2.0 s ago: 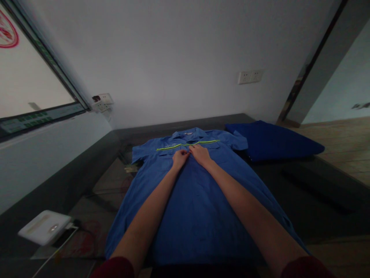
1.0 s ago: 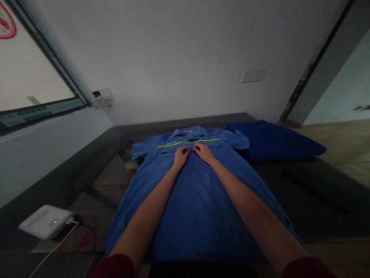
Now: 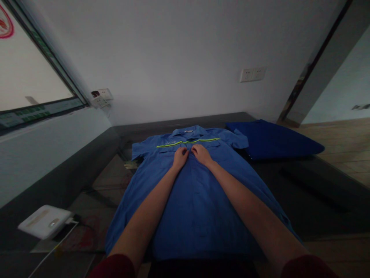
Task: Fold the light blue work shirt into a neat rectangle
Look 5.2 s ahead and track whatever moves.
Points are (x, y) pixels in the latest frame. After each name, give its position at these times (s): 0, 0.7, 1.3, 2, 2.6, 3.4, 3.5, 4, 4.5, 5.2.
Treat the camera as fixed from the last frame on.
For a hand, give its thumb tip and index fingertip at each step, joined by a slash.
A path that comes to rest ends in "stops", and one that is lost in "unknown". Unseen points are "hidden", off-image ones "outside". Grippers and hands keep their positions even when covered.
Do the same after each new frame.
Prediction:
light blue work shirt: (192, 182) (192, 181) (195, 182) (194, 182) (192, 172) (192, 171) (192, 171) (193, 175) stops
left hand: (188, 151)/(189, 152) (188, 157)/(188, 151) (172, 170)/(174, 162) (139, 169)/(136, 166) (138, 158)/(134, 159) (178, 210)/(180, 208) (176, 206)/(177, 208) (177, 224)/(178, 221) (190, 165)/(189, 165) (191, 171)/(188, 171)
right hand: (192, 150)/(191, 151) (196, 153)/(196, 148) (219, 162)/(219, 154) (243, 159)/(245, 158) (238, 147)/(240, 145) (213, 209)/(209, 205) (213, 203)/(210, 203) (218, 219)/(216, 217) (193, 168)/(196, 164) (200, 168)/(198, 167)

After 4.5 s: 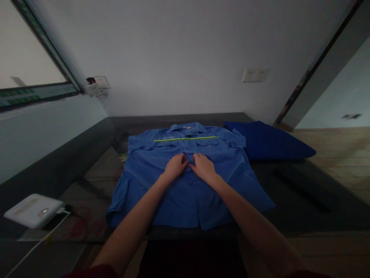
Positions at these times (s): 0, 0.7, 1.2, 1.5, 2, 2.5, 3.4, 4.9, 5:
right hand: (191, 164)/(193, 160) (197, 164)/(195, 164) (195, 159)/(193, 158) (195, 158)/(192, 157) (194, 159)/(192, 156) (195, 156)/(191, 156) (193, 159)/(193, 161) stops

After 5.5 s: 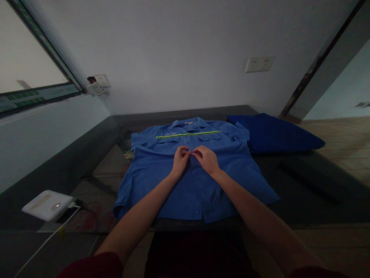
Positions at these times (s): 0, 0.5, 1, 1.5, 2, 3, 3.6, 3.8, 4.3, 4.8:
left hand: (192, 151)/(188, 149) (194, 156)/(192, 150) (193, 156)/(190, 149) (192, 153)/(190, 148) (190, 152)/(192, 146) (188, 156)/(189, 148) (192, 175)/(191, 173) (194, 176)/(191, 173) (194, 177)/(192, 175) (195, 169)/(195, 168)
right hand: (193, 153)/(193, 153) (196, 151)/(196, 153) (195, 151)/(196, 154) (198, 151)/(195, 150) (198, 152)/(191, 149) (200, 155)/(199, 150) (199, 177)/(199, 176) (202, 172)/(201, 172) (201, 169)/(201, 170) (201, 166)/(199, 165)

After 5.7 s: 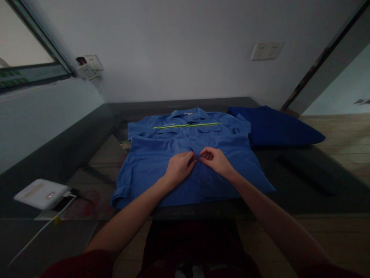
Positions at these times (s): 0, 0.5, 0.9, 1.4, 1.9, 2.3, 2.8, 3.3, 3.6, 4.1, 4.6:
left hand: (195, 161)/(194, 161) (195, 162)/(194, 161) (194, 161)/(194, 161) (193, 160)/(194, 160) (193, 161)/(195, 158) (195, 160)/(194, 153) (197, 157)/(192, 153) (195, 156)/(189, 152) (195, 156)/(189, 152) (197, 161)/(194, 153) (198, 161)/(194, 153)

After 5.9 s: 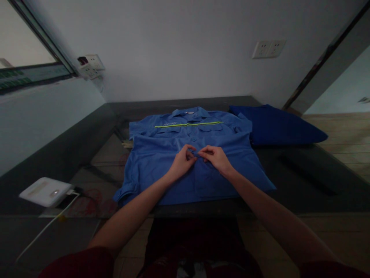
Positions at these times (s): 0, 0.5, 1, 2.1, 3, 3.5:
left hand: (196, 159)/(196, 151) (195, 154)/(194, 149) (196, 155)/(196, 150) (190, 156)/(197, 151) (206, 181)/(205, 177) (206, 174)/(202, 174)
right hand: (198, 153)/(198, 154) (201, 155)/(195, 151) (201, 154)/(200, 153) (198, 188)/(195, 178) (208, 151)/(209, 151) (206, 151)/(207, 151)

